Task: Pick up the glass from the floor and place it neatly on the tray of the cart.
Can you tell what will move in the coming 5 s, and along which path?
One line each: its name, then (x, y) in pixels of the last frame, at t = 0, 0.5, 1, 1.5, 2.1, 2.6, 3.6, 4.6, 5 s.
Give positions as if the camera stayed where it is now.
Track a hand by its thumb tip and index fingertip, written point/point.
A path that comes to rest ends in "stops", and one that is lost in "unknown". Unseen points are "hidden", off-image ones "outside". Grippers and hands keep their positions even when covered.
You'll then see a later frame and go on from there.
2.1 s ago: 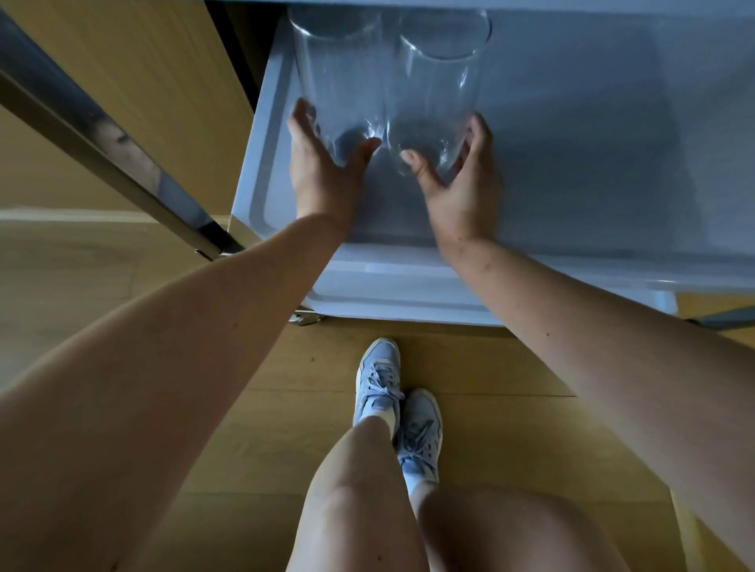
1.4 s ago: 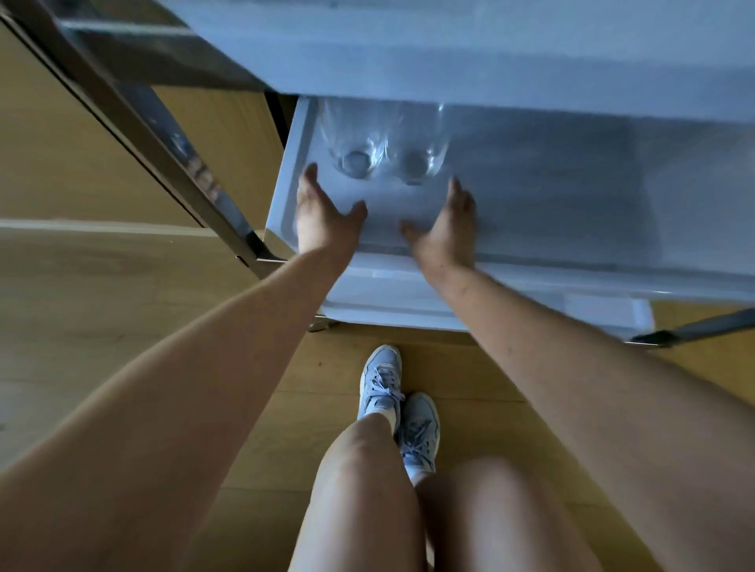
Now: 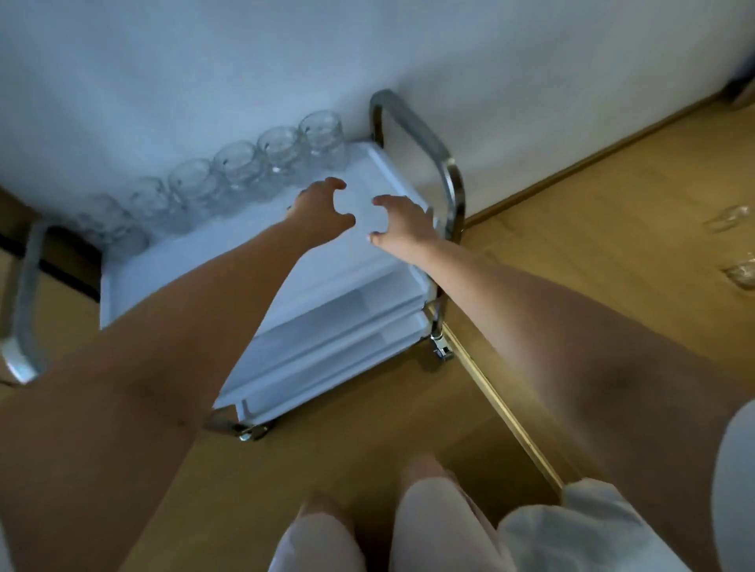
tall clear glass: (728, 218) (728, 218) (728, 218) (728, 218) (728, 218) (728, 218) (728, 218) (742, 223) (750, 226)
left hand: (351, 216)/(341, 182) (660, 54)/(664, 19) outside outside outside outside (737, 231)/(746, 216) outside/(748, 211) outside
right hand: (370, 230)/(376, 194) (712, 89)/(749, 39) outside outside outside outside outside outside outside

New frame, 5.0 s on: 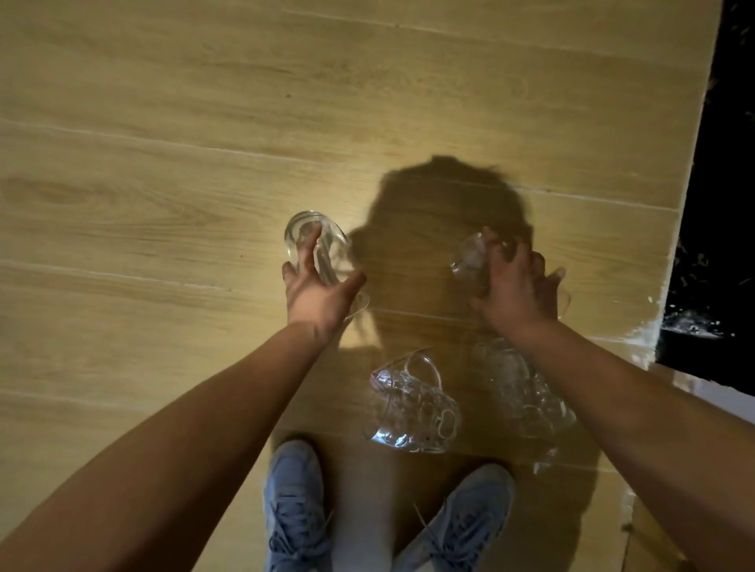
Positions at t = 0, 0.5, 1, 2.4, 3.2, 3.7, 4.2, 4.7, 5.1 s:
tall clear glass: (326, 262) (284, 351) hidden hidden hidden hidden hidden hidden hidden
tall clear glass: (507, 274) (443, 330) hidden hidden hidden hidden hidden hidden hidden
left hand: (357, 270)/(315, 221) (324, 361)/(241, 276) unknown
right hand: (469, 298)/(489, 225) (364, 379)/(484, 224) unknown

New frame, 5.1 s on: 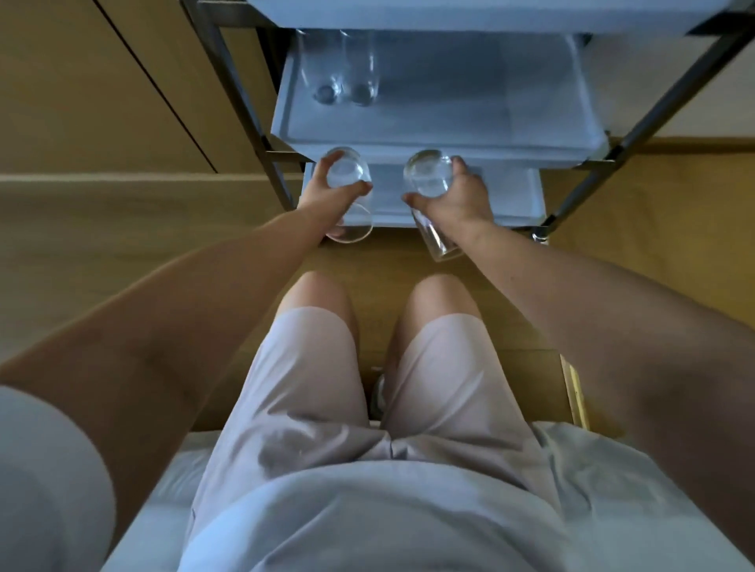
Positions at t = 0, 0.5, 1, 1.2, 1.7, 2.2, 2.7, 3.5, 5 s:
tall clear glass: (347, 193) (386, 158) (404, 127) (404, 123) (409, 119) (409, 116) (403, 115) (401, 110) (406, 85)
tall clear glass: (433, 202) (458, 174) (460, 140) (453, 138) (447, 131) (445, 133) (441, 131) (459, 102) (465, 89)
left hand: (369, 183)/(346, 153) (402, 142)/(379, 129) (420, 115)/(402, 100) (419, 111)/(404, 95) (403, 98)/(403, 96) (397, 100)/(406, 93) (391, 97)/(397, 92) (391, 87)/(394, 90) (385, 125)/(385, 86)
right hand: (402, 192)/(445, 163) (435, 153)/(485, 138) (441, 123)/(479, 109) (435, 120)/(472, 108) (431, 106)/(467, 104) (450, 104)/(468, 97) (452, 156)/(453, 107) (439, 111)/(475, 90) (390, 111)/(425, 89)

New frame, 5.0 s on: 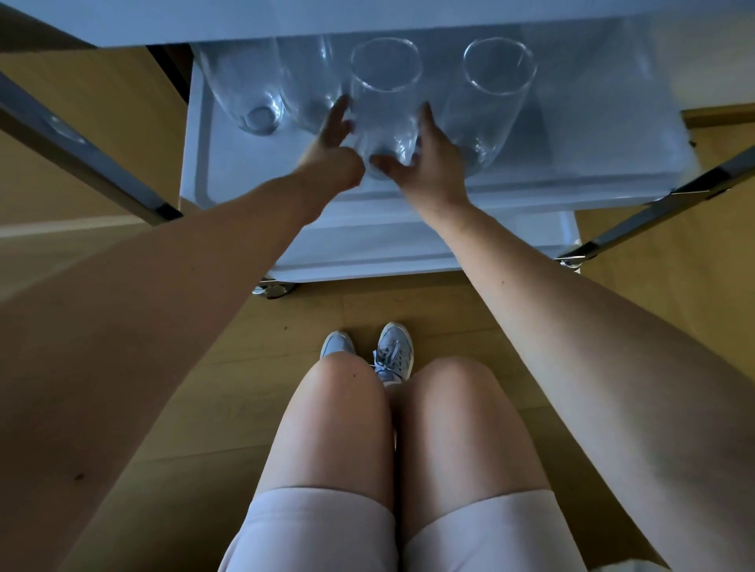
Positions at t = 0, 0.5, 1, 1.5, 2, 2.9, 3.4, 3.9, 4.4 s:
tall clear glass: (385, 106) (385, 108) (384, 78) (380, 74) (386, 91) hidden hidden hidden hidden
tall clear glass: (486, 104) (486, 104) (461, 79) (450, 75) (468, 87) hidden hidden hidden hidden
left hand: (355, 172)/(348, 104) (399, 167)/(348, 126) (400, 125)/(352, 106) (397, 125)/(344, 109) (414, 237)/(365, 165) unknown
right hand: (362, 151)/(415, 104) (457, 184)/(537, 149) (432, 125)/(493, 99) (424, 128)/(490, 103) (431, 216)/(489, 146) unknown

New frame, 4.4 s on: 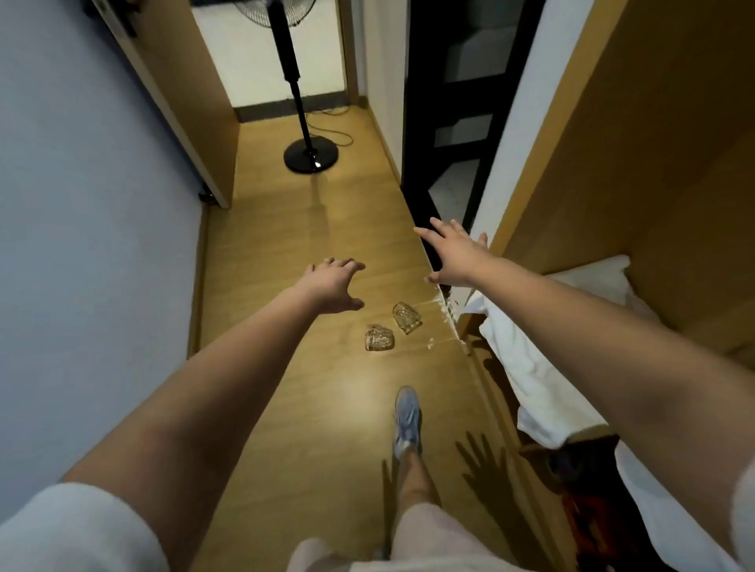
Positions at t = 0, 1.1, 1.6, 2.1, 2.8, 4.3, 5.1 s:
patterned glass mug with handle: (379, 339) (379, 339) (381, 339) (360, 310) (291, 170) outside hidden
patterned glass mug with handle: (407, 317) (407, 317) (407, 314) (408, 302) (336, 156) outside hidden
left hand: (363, 304)/(362, 263) (377, 324)/(370, 313) (379, 326)/(373, 330) (368, 303)/(364, 305) (298, 164)/(285, 165) outside unknown
right hand: (427, 279)/(417, 226) (397, 316)/(404, 300) (403, 319)/(404, 318) (401, 301)/(399, 305) (328, 154)/(327, 159) outside unknown

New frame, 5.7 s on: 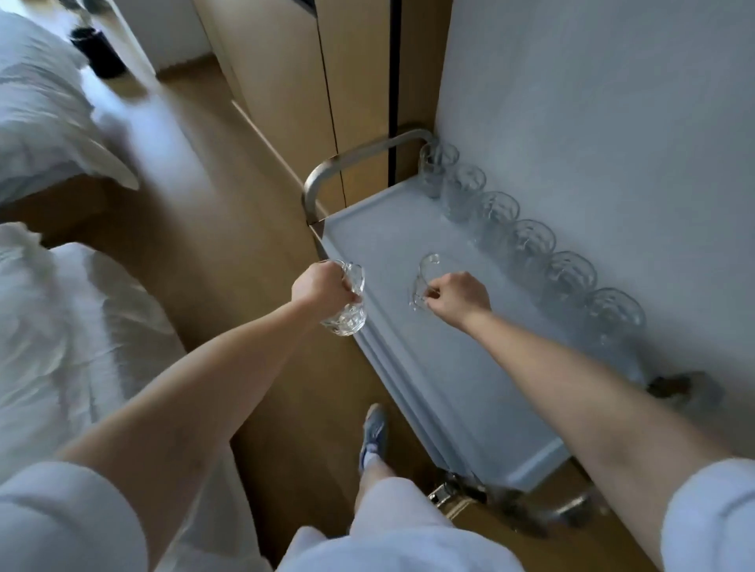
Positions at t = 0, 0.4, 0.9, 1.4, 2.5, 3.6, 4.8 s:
patterned glass mug with handle: (343, 301) (358, 220) (377, 192) (392, 188) (403, 171) (405, 170) (400, 159)
patterned glass mug with handle: (433, 284) (435, 206) (430, 211) (425, 210) (432, 197) (431, 198) (423, 194)
left hand: (353, 293)/(343, 288) (373, 219)/(362, 225) (396, 203)/(391, 208) (408, 209)/(408, 197) (393, 187)/(400, 193) (394, 187)/(397, 191) (406, 185)/(426, 171)
right hand: (430, 296)/(428, 299) (429, 229)/(429, 235) (427, 229)/(422, 231) (417, 226)/(414, 223) (426, 222)/(420, 219) (421, 230)/(423, 219) (407, 212)/(443, 202)

